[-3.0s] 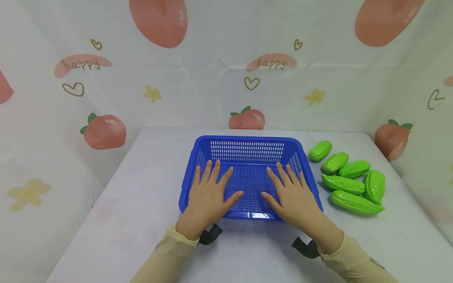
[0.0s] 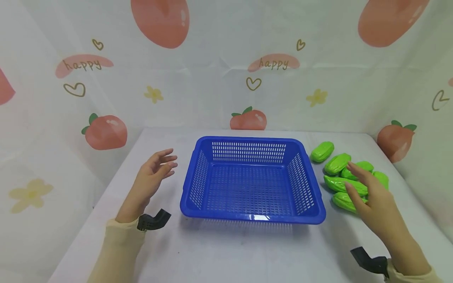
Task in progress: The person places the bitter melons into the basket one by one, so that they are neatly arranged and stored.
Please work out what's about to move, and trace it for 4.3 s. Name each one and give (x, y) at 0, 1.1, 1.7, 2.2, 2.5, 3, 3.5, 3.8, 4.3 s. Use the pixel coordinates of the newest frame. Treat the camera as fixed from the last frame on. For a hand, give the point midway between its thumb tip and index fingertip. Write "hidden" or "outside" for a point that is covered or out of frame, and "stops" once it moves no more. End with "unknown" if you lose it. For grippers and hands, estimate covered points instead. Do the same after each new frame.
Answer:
left hand: (171, 157) (182, 167) (183, 168) unknown
right hand: (348, 174) (356, 190) (359, 193) (358, 196) (357, 196) (356, 198) (355, 200) (353, 201) (351, 205)

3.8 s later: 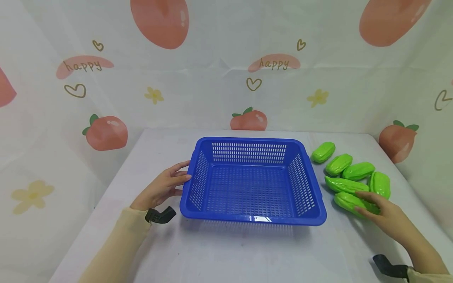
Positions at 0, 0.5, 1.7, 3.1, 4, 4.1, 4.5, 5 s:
green bitter melon: (356, 204) (352, 206) (353, 195) (318, 158) (268, 157) (265, 157) (253, 162) (241, 164)
right hand: (355, 202) (352, 206) (353, 196) (319, 153) (267, 146) (263, 146) (253, 149) (240, 152)

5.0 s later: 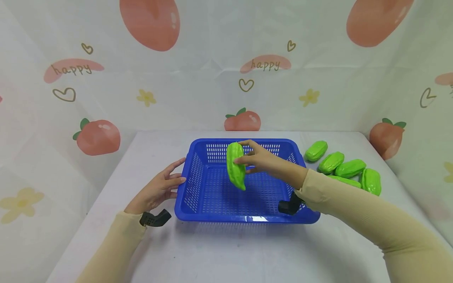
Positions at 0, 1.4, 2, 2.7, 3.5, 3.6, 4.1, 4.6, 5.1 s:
green bitter melon: (236, 165) (214, 174) (210, 176) stops
right hand: (234, 153) (213, 163) (211, 166) (209, 166) (209, 166) (209, 166) (209, 166) (212, 163) (223, 146)

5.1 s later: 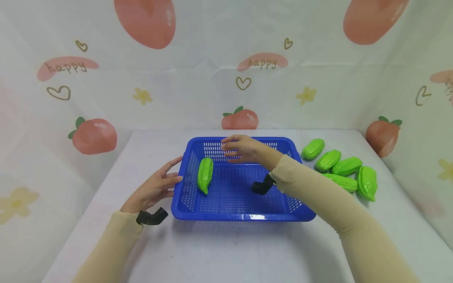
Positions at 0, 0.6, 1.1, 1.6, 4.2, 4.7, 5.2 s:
right hand: (220, 145) (267, 124) (321, 120) (368, 134) (370, 173) (371, 174) (381, 174)

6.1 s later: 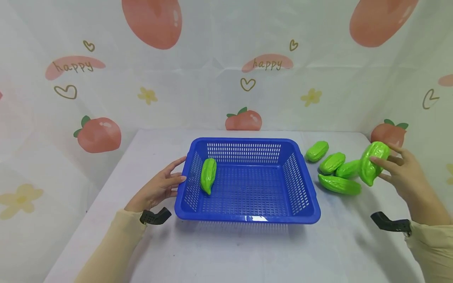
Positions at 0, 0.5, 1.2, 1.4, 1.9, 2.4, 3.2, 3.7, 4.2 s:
green bitter melon: (373, 162) (348, 151) (317, 144) (306, 142) (273, 144) (251, 149) (238, 167) (231, 174) (228, 176)
right hand: (380, 150) (358, 140) (326, 130) (313, 127) (277, 129) (253, 136) (237, 155) (229, 164) (225, 167)

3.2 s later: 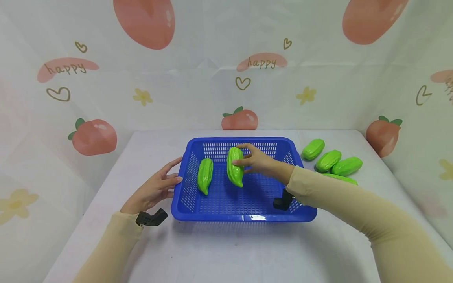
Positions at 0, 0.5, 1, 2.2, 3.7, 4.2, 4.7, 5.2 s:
green bitter melon: (235, 167) (228, 174) (225, 176) (220, 175) stops
right hand: (233, 155) (226, 163) (222, 166) stops

